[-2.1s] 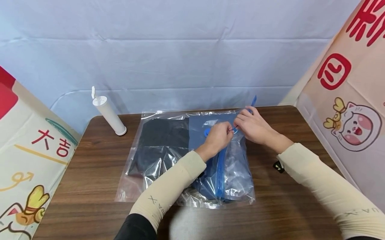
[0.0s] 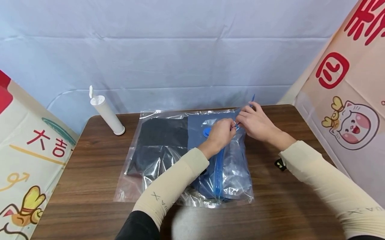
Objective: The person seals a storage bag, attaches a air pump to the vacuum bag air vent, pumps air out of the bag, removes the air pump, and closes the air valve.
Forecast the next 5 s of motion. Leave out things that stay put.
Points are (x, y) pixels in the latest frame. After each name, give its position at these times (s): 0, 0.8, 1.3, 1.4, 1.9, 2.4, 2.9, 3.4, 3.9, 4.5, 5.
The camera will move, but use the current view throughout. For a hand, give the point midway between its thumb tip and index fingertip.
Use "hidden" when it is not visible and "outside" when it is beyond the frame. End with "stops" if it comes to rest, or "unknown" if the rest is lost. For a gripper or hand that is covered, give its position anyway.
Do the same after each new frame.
left hand: (238, 129) (239, 128) (239, 127) (239, 127) (243, 124) (240, 126) (243, 125) (242, 125) (240, 127) (242, 125) (243, 123)
right hand: (245, 122) (244, 122) (245, 121) (247, 120) (248, 120) (248, 120) (247, 119) (248, 119) (247, 118) (250, 117) (251, 117)

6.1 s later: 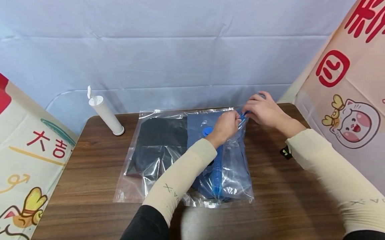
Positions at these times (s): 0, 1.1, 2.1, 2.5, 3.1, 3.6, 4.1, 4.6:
right hand: (249, 115) (253, 111) (252, 112) (253, 111) stops

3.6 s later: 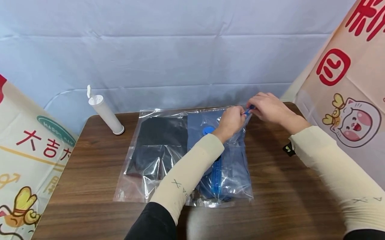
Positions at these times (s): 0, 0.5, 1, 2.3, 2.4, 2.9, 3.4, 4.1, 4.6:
left hand: (248, 116) (248, 116) (248, 116) (246, 118) (246, 118) (246, 117) (247, 117) (248, 118) (241, 111)

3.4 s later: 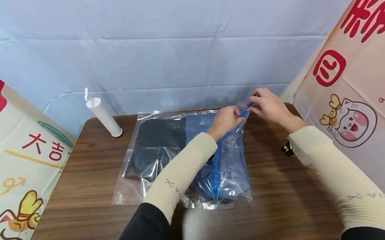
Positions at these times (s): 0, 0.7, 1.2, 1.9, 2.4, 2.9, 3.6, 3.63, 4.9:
clear vacuum storage bag with clothes inside: (185, 158) (185, 159) (185, 159) (190, 158) (198, 157) (203, 157) (203, 155) stops
left hand: (245, 118) (246, 119) (239, 112) (198, 126) (174, 151) (171, 156) (170, 157) (170, 157) (172, 164)
right hand: (253, 108) (248, 115) (247, 115) (253, 117) (268, 124) (275, 130) (277, 135) (276, 135) (237, 153)

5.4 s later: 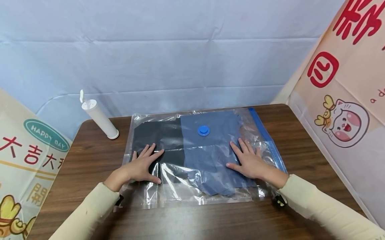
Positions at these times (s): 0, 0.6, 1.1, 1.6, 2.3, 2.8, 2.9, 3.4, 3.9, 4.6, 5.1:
left hand: (167, 164) (181, 138) (199, 126) (203, 132) unknown
right hand: (233, 152) (224, 130) (210, 124) stops

